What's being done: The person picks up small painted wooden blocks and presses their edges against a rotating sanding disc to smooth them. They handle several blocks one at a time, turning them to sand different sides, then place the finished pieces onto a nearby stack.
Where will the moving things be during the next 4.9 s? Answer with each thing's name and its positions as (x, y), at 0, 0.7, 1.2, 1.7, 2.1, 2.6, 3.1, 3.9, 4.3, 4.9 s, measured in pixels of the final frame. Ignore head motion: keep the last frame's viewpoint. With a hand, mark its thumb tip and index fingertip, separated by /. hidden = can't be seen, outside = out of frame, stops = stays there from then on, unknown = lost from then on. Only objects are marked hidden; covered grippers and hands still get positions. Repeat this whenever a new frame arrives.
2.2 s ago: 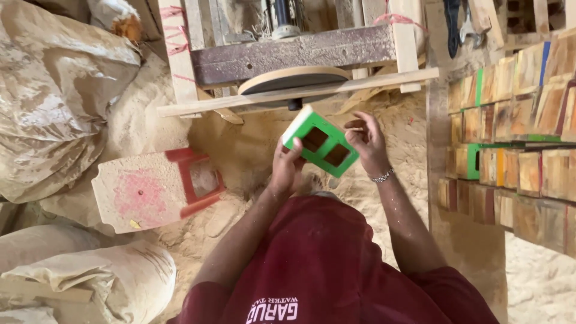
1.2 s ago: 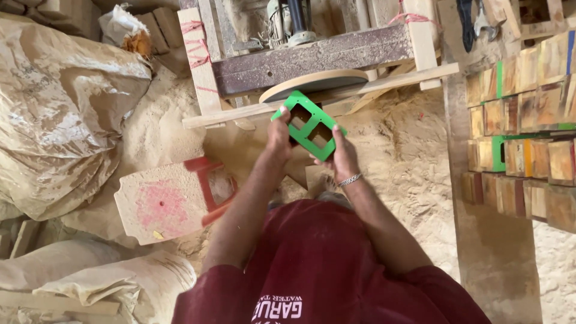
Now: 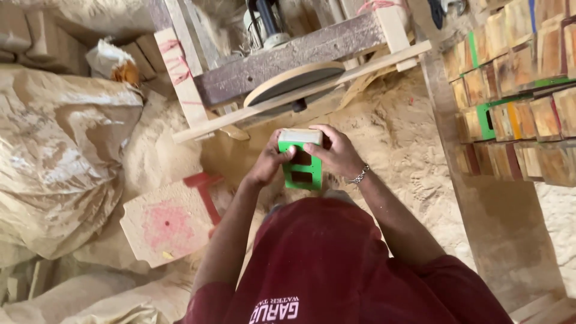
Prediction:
green-faced wooden block with two cutouts: (301, 158) (297, 123) (284, 126) (289, 125) (275, 127) (306, 133) (302, 110) (304, 115) (296, 138) (293, 138)
left hand: (293, 143)/(291, 128) (278, 136)/(291, 132) (261, 127)/(270, 128) (271, 131)/(280, 138) (261, 125)/(258, 126) (280, 133)/(281, 132) (273, 115)/(288, 109) (276, 113)/(287, 111) (275, 119)/(284, 115) (273, 146)/(285, 145)
right hand: (309, 146)/(313, 128) (305, 93)/(319, 106) (302, 101)/(314, 119) (300, 94)/(315, 113) (303, 118)/(303, 124) (324, 119)/(320, 122) (317, 91)/(316, 95) (321, 99)/(330, 112) (313, 137)/(313, 133) (307, 113)/(306, 118)

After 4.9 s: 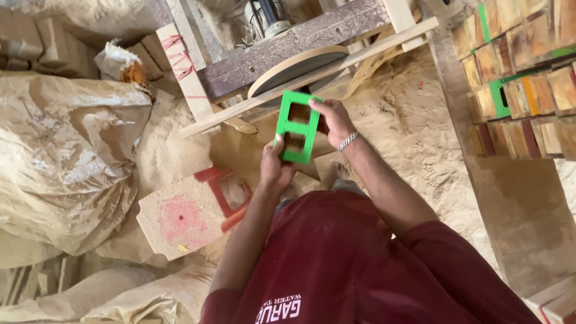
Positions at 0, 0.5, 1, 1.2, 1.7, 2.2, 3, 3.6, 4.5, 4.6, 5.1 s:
green-faced wooden block with two cutouts: (298, 127) (294, 115) (278, 113) (291, 113) (302, 122) (425, 170) outside outside outside outside hidden
red-faced wooden block with two cutouts: hidden hidden hidden hidden hidden hidden hidden hidden outside outside (353, 130)
left hand: (279, 136)/(291, 135) (280, 126)/(291, 126) (260, 112)/(268, 113) (277, 125)/(286, 123) (295, 138)/(282, 125) (382, 187)/(393, 178) (316, 167)/(315, 156) (320, 167)/(318, 156) (324, 180)/(316, 172) (343, 179)/(339, 171) (338, 160)/(332, 142)
right hand: (311, 102)/(311, 107) (304, 85)/(315, 98) (301, 92)/(303, 105) (300, 81)/(312, 97) (334, 110)/(322, 108) (425, 182)/(408, 170) outside outside outside outside (340, 172)/(352, 156)

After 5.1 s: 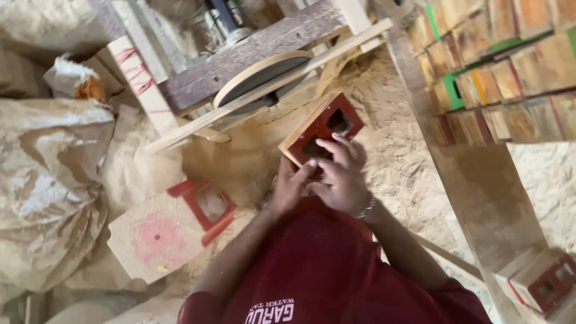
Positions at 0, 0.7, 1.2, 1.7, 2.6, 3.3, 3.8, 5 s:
red-faced wooden block with two cutouts: (324, 131) (245, 116) (239, 114) (278, 99) (325, 114) (269, 129) (259, 123) (320, 90)
left hand: (313, 162)/(306, 145) (220, 128)/(235, 128) (213, 123)/(232, 128) (254, 107)/(262, 119) (314, 140)/(296, 118) (254, 126)/(261, 127) (246, 121)/(253, 125) (311, 88)/(302, 97)
right hand: (316, 174)/(325, 157) (272, 100)/(265, 112) (267, 98)/(267, 111) (306, 81)/(302, 87) (351, 113)/(348, 88) (280, 114)/(274, 120) (268, 105)/(270, 123) (333, 75)/(327, 89)

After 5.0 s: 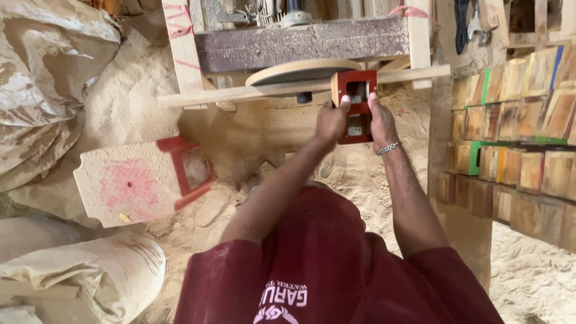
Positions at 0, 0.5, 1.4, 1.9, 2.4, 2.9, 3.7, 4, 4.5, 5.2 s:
red-faced wooden block with two cutouts: (355, 107) (293, 134) (275, 100) (311, 99) (345, 92) (348, 142) (285, 112) (287, 114) (323, 111) (352, 139)
left hand: (348, 103)/(333, 105) (270, 137)/(271, 130) (253, 109)/(262, 104) (291, 108)/(289, 113) (330, 101)/(331, 103) (325, 162)/(307, 122) (270, 106)/(281, 113) (276, 109)/(280, 117) (313, 109)/(314, 114) (339, 122)/(343, 117)
right hand: (374, 99)/(360, 108) (330, 111)/(327, 100) (308, 90)/(294, 110) (346, 92)/(332, 101) (380, 82)/(366, 88) (375, 142)/(371, 126) (301, 100)/(292, 110) (305, 103)/(299, 123) (344, 100)/(329, 113) (366, 123)/(356, 121)

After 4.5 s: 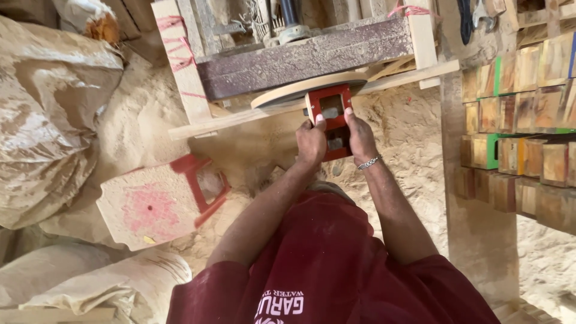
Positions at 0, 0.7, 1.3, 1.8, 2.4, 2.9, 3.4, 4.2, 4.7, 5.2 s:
red-faced wooden block with two cutouts: (331, 122) (364, 148) (322, 118) (304, 133) (311, 126) (306, 171) (310, 153) (293, 132) (296, 130) (282, 140)
left hand: (322, 122)/(323, 125) (350, 134)/(352, 128) (291, 121)/(300, 112) (279, 112)/(288, 113) (285, 109)/(293, 109) (296, 164)/(296, 144) (285, 161)/(296, 157) (270, 138)/(280, 137) (276, 142)/(288, 138) (258, 133)/(260, 132)
right hand: (352, 111)/(338, 124) (377, 132)/(366, 129) (355, 102)/(340, 108) (339, 134)/(319, 144) (344, 125)/(333, 131) (327, 180)/(330, 155) (337, 132)/(331, 134) (314, 105)/(326, 126) (311, 101)/(323, 120) (313, 137)/(311, 141)

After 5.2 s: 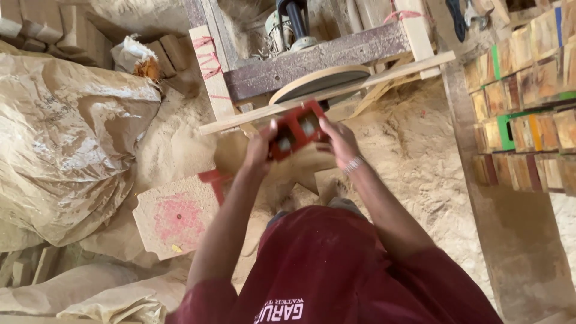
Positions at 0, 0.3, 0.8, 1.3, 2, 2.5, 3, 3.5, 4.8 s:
red-faced wooden block with two cutouts: (296, 131) (324, 157) (322, 112) (311, 124) (312, 124) (320, 146) (316, 121) (304, 126) (416, 185)
left hand: (274, 126)/(277, 128) (305, 141)/(297, 137) (296, 115)/(309, 111) (290, 108)/(305, 110) (293, 103)/(307, 104) (314, 137)/(306, 135) (301, 136)/(312, 134) (284, 133)/(294, 134) (401, 203)/(405, 175)
right hand: (324, 124)/(323, 129) (346, 139)/(340, 143) (339, 96)/(337, 101) (334, 116)/(327, 123) (333, 117)/(330, 123) (337, 122)/(329, 125) (322, 94)/(323, 103) (320, 101)/(330, 118) (421, 199)/(422, 196)

